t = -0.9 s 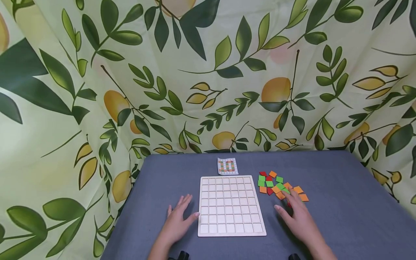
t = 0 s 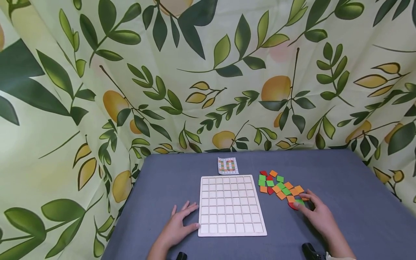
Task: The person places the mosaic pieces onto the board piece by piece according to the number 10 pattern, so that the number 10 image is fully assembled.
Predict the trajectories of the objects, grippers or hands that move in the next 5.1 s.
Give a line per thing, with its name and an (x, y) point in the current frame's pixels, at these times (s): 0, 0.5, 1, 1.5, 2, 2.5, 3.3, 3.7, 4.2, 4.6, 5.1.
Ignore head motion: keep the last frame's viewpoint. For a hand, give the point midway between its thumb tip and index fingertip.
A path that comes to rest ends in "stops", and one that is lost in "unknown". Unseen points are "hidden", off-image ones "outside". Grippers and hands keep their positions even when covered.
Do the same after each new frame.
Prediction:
red quarter-circle mosaic piece: (292, 206) (292, 206) hidden hidden hidden (292, 205) (293, 205) (294, 205) (279, 197) (248, 186) (241, 184)
left hand: (201, 217) (202, 207) stops
right hand: (299, 199) (296, 199) (293, 200) (293, 202) (292, 202) (294, 205) (294, 204) (295, 207) (279, 200) (252, 189) (245, 186)

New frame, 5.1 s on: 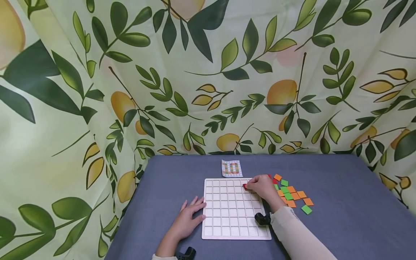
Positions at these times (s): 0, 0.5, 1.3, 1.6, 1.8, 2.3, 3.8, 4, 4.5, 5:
orange square mosaic piece: (291, 189) (291, 189) (291, 189) (291, 189) (291, 189) (291, 189) (290, 188) (286, 183) (240, 189) (238, 189)
right hand: (249, 188) (249, 191) (252, 187) (271, 174) (279, 177) (298, 188) (296, 189) (290, 183) (244, 187) (242, 189)

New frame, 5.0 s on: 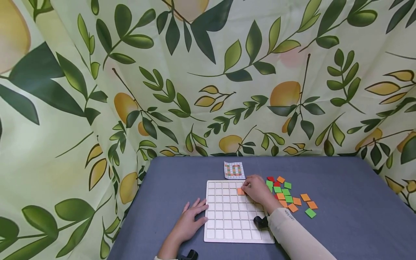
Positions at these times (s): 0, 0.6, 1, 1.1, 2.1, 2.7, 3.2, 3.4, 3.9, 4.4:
red quarter-circle mosaic piece: (270, 178) (270, 178) (270, 178) (270, 178) (271, 177) (250, 178) (238, 185) (236, 187) (233, 190) (233, 192)
right hand: (244, 191) (244, 192) (248, 186) (255, 182) (275, 181) (253, 182) (239, 190) (238, 191) (235, 193) (235, 193)

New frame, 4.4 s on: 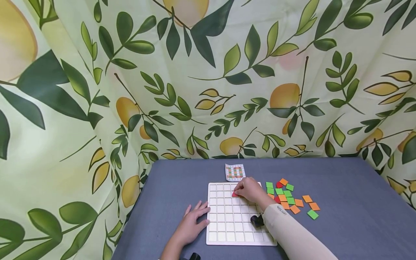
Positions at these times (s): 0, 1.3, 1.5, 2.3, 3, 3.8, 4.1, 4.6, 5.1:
green square mosaic piece: (290, 187) (290, 187) (290, 187) (290, 187) (289, 187) (290, 186) (291, 184) (263, 191) (252, 199)
right hand: (237, 195) (239, 195) (242, 193) (285, 182) (296, 190) (294, 190) (296, 188) (266, 194) (255, 202)

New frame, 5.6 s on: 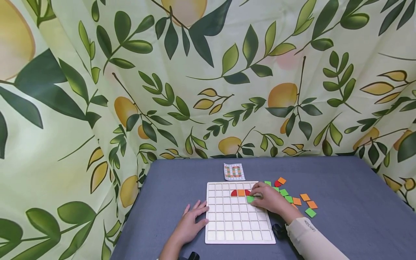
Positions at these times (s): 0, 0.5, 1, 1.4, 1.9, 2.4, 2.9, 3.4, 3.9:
right hand: (253, 203) (252, 203) (253, 204) (256, 197) (290, 192) (316, 208) (311, 214) stops

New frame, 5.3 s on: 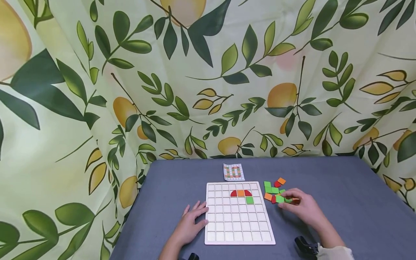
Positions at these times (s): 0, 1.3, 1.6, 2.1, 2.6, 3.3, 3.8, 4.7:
green square mosaic piece: (280, 199) (234, 199) stops
right hand: (282, 203) (236, 203) (236, 203) (236, 204) (236, 204) (249, 188) (279, 179) (285, 185)

